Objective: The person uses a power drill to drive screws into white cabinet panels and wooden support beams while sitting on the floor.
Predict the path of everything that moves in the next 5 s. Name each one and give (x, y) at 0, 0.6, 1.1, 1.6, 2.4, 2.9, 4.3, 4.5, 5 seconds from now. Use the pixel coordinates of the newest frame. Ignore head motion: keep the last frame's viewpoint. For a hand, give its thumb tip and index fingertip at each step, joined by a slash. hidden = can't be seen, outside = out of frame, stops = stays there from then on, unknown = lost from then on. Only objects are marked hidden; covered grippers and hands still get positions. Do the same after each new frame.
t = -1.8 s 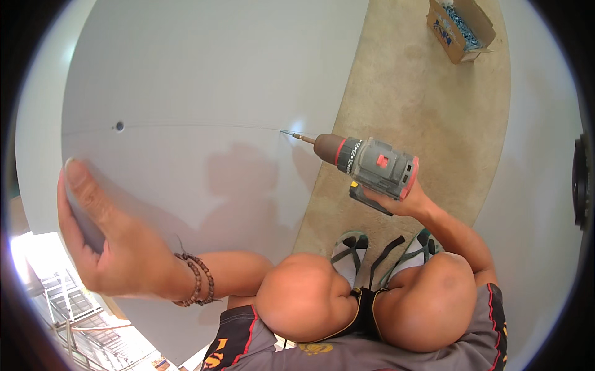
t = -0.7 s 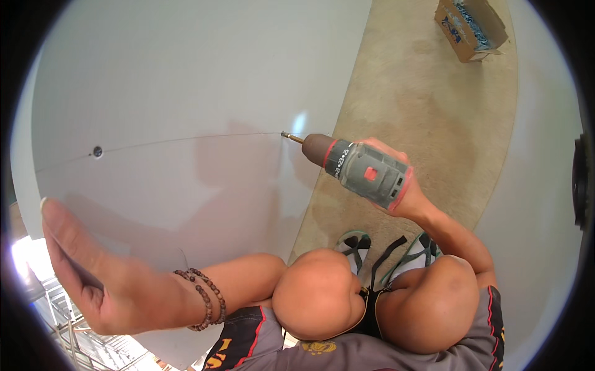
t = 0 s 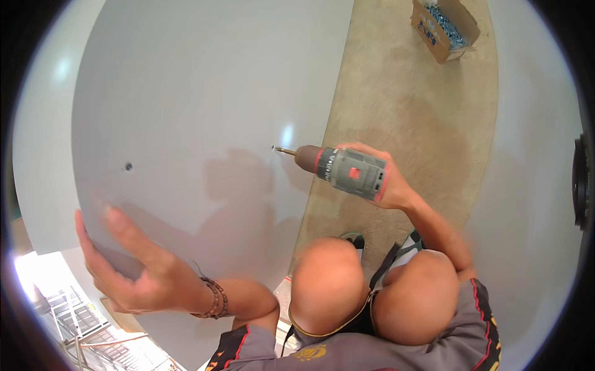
gray and red cordless drill: (348, 172) hidden (546, 120) (544, 70) hidden hidden hidden hidden hidden
left hand: (106, 203)/(86, 212) (163, 275)/(82, 217) (443, 54)/(425, 61) (417, 39)/(413, 44) outside outside unknown
right hand: (346, 185)/(340, 154) (563, 178)/(570, 154) (518, 91)/(529, 100) (520, 46)/(526, 64) unknown

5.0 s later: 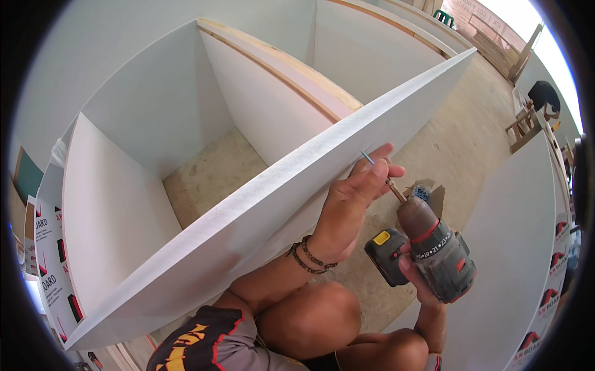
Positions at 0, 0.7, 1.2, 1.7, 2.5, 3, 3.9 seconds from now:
gray and red cordless drill: (439, 258) (438, 256) (424, 248) (426, 253) (426, 252) (422, 246) (458, 273)
blue screw: (368, 159) (356, 155) (335, 153) (329, 165) (334, 172) (342, 173) hidden
left hand: (378, 163)/(398, 161) (369, 158)/(382, 140) (276, 344)/(289, 322) (324, 163)/(329, 109) (328, 162)/(323, 110) (346, 136)/(328, 113) (352, 89)/(320, 111)
right hand: (399, 263)/(427, 224) (404, 254)/(427, 223) (402, 260)/(412, 224) (402, 258)/(415, 227) (394, 242)/(411, 215) (393, 237)/(407, 209) (442, 236)/(428, 232)

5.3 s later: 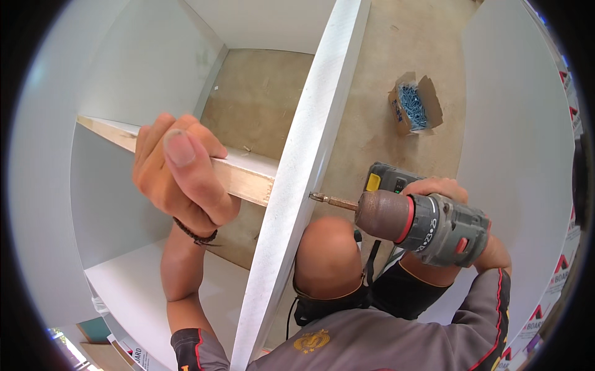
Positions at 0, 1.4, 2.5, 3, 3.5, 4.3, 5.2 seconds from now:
gray and red cordless drill: (439, 228) (469, 187) (389, 186) stops
blue screw: (310, 196) (330, 106) stops
blue screw: hidden hidden (341, 170) (345, 168) (344, 167) (350, 167) (359, 167)
left hand: (192, 146)/(202, 161) (409, 101)/(406, 98) (348, 166)/(348, 169) (352, 164)/(353, 168) (352, 166)/(353, 169) (363, 168)/(366, 173) (385, 175)/(382, 183)
right hand: (400, 235)/(399, 197) (456, 184)/(460, 178) (384, 198)/(379, 194) (383, 199)/(378, 196) (383, 200)/(378, 199) (382, 203)/(380, 201) (380, 206)/(379, 203)

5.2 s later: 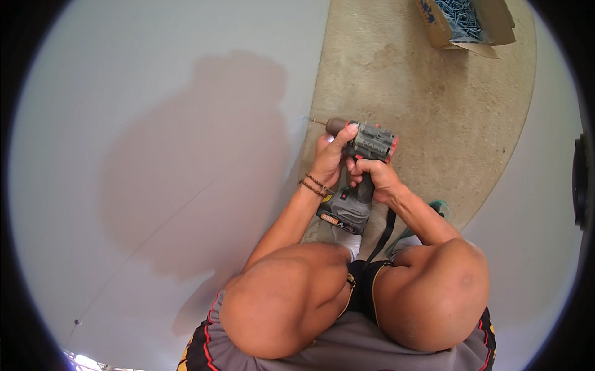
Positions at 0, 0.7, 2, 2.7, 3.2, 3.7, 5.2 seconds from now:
gray and red cordless drill: (369, 145) (363, 140) (402, 143) (443, 139) (393, 150) (373, 170) (368, 162)
cardboard box of blue screws: (465, 22) (465, 22) (456, 3) (437, 3) stops
blue screw: hidden hidden hidden hidden (288, 160) (254, 155) (175, 184)
left hand: (353, 126)/(358, 136) (342, 125)/(350, 128) (447, 8)/(443, 9) (442, 7)/(433, 1) (296, 121)/(305, 115) (269, 129)/(282, 117) (225, 139)/(238, 132)
right hand: (354, 171)/(353, 166) (348, 165)/(346, 156) (382, 160)/(380, 147) (415, 145)/(419, 127) (370, 177)/(372, 153) (350, 195)/(352, 175) (352, 185)/(346, 174)

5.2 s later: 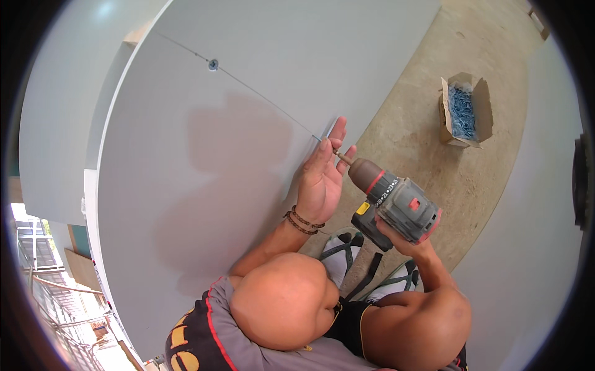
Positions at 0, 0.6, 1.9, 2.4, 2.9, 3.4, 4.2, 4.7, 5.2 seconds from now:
gray and red cordless drill: (401, 205) (401, 206) (394, 198) (387, 187) (539, 222) (573, 221) (569, 230) (565, 232) (563, 214)
cardboard box of blue screws: (465, 112) (465, 112) (465, 112) (465, 112) (461, 112) (441, 123) (498, 75) (558, 123) (558, 123)
blue screw: (318, 139) (319, 136) (321, 132) (352, 137) (352, 137) hidden hidden hidden hidden
left hand: (322, 141)/(338, 141) (378, 213)/(396, 174) (366, 199)/(387, 167) (345, 170)/(373, 158) (453, 128)/(444, 135) (424, 141)/(425, 138) (488, 81)/(486, 63) (497, 94)/(495, 96) (513, 62)/(512, 61)
right hand: (382, 222)/(381, 211) (378, 222)/(381, 205) (368, 216)/(371, 196) (367, 213)/(383, 170) (513, 214)/(525, 194) (554, 201)/(566, 187) (549, 205)/(563, 201) (547, 210)/(560, 203) (540, 208)/(552, 186)

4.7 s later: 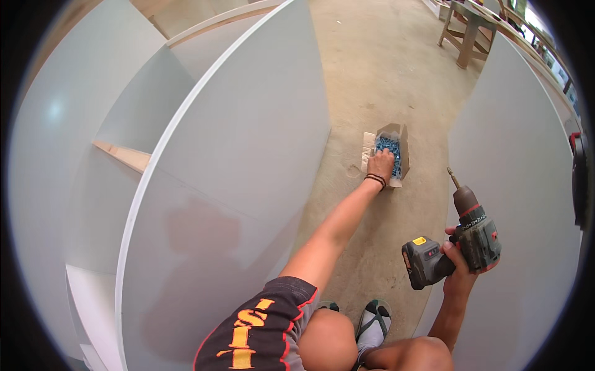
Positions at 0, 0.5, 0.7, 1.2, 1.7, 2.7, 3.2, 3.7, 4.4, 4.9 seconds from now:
gray and red cordless drill: (474, 241) (465, 235) (463, 233) (463, 232) (473, 231) (474, 213) (465, 212) (451, 211) (473, 225) (469, 230)
blue screw: hidden (380, 180) (389, 191) (384, 189) (389, 191) (376, 190) (361, 186) (363, 191) (363, 199) (353, 202)
left hand: (388, 160)/(388, 161) (380, 180)/(381, 169) (376, 185)/(381, 177) (386, 190)/(382, 178) (397, 200)/(413, 182) (379, 195)/(401, 185) (391, 212)/(401, 187) outside (302, 108)/(277, 151) (297, 113)/(268, 155)
right hand: (447, 247)/(460, 228) (439, 253)/(446, 228) (439, 253)/(444, 222) (438, 251)/(444, 212) (441, 253)/(449, 221) (446, 243)/(450, 218) (444, 244)/(444, 222) (441, 237)/(442, 217) (452, 253)/(449, 218) (443, 252)/(439, 217)

